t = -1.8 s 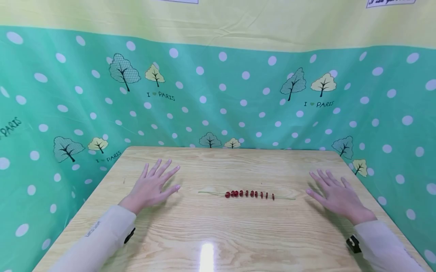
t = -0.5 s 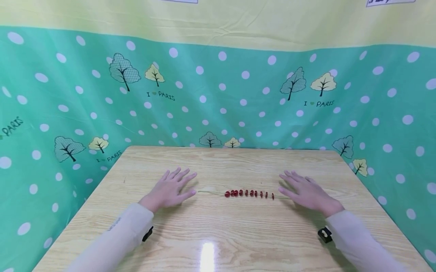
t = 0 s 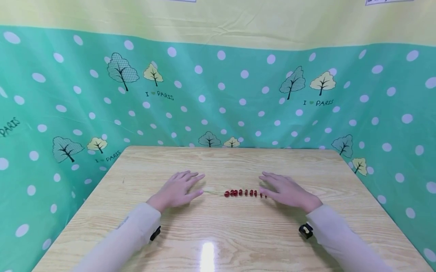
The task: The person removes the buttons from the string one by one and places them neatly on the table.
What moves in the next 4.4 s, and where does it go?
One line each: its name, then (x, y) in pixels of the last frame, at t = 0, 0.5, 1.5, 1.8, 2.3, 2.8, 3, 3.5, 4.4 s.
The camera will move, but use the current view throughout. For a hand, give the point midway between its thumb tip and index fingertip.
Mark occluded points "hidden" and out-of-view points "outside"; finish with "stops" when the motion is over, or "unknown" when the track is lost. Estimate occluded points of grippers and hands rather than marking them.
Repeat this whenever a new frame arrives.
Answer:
string of red buttons: (253, 193) (253, 193) (241, 192) (241, 192) (242, 190) (242, 190) (243, 189) (245, 193) (253, 198)
left hand: (200, 184) (205, 185) (217, 188) (221, 188) (225, 193) (229, 195) (230, 195) (230, 194) (230, 189)
right hand: (259, 184) (242, 189) (228, 196) (228, 196) (229, 195) (230, 195) (230, 194) (230, 194) (233, 188)

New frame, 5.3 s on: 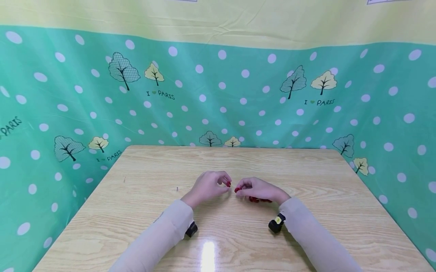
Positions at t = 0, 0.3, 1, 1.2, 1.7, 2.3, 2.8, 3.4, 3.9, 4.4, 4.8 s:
red button: (228, 184) (227, 184) (222, 183) (221, 182) (216, 182) (210, 183) (206, 183) (210, 187) stops
red button: (237, 190) (237, 189) (239, 186) (240, 185) (241, 183) stops
left hand: (227, 187) (226, 187) (221, 187) (220, 186) (216, 186) (209, 186) (205, 187) (209, 191) stops
right hand: (234, 194) (235, 192) (237, 189) (238, 188) (239, 185) (241, 184) stops

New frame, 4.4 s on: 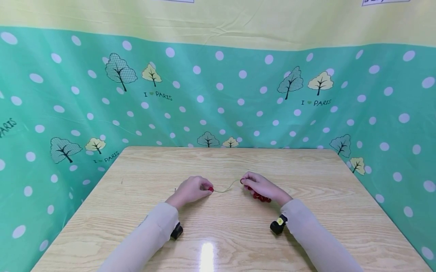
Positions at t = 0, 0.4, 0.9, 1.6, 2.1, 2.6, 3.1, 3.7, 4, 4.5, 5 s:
left hand: (209, 192) (210, 191) (221, 187) (232, 184) (238, 184) (241, 186) (240, 185) (241, 184) (240, 183) stops

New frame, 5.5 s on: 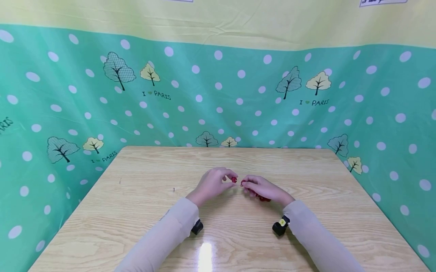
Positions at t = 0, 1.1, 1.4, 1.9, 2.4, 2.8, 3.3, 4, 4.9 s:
red button: (234, 180) (224, 177) (222, 176) (218, 176) (214, 175) (209, 174) (205, 175) (202, 176) (203, 186)
left hand: (234, 181) (224, 179) (222, 179) (217, 178) (213, 178) (209, 177) (205, 177) (201, 178) (202, 189)

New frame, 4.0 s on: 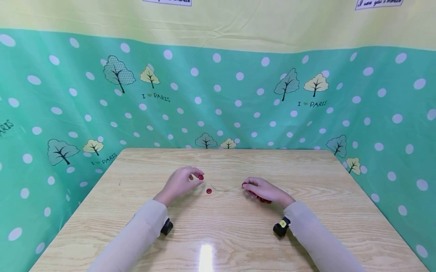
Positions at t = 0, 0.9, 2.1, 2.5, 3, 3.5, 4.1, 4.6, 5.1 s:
red button: (201, 178) (202, 188) stops
left hand: (200, 179) (201, 190) (201, 193) (202, 193) (202, 192) (212, 187) (228, 186) (239, 188) (243, 189)

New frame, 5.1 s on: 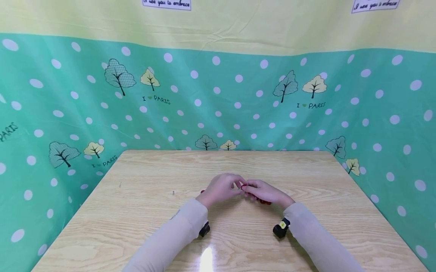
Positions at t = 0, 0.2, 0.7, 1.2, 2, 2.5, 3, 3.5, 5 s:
red button: (243, 187) (243, 187) (242, 186) (240, 185) (237, 183) (233, 182) (229, 180) (224, 179) (209, 179)
left hand: (243, 189) (242, 189) (242, 188) (240, 187) (237, 186) (232, 184) (227, 183) (223, 181) (207, 181)

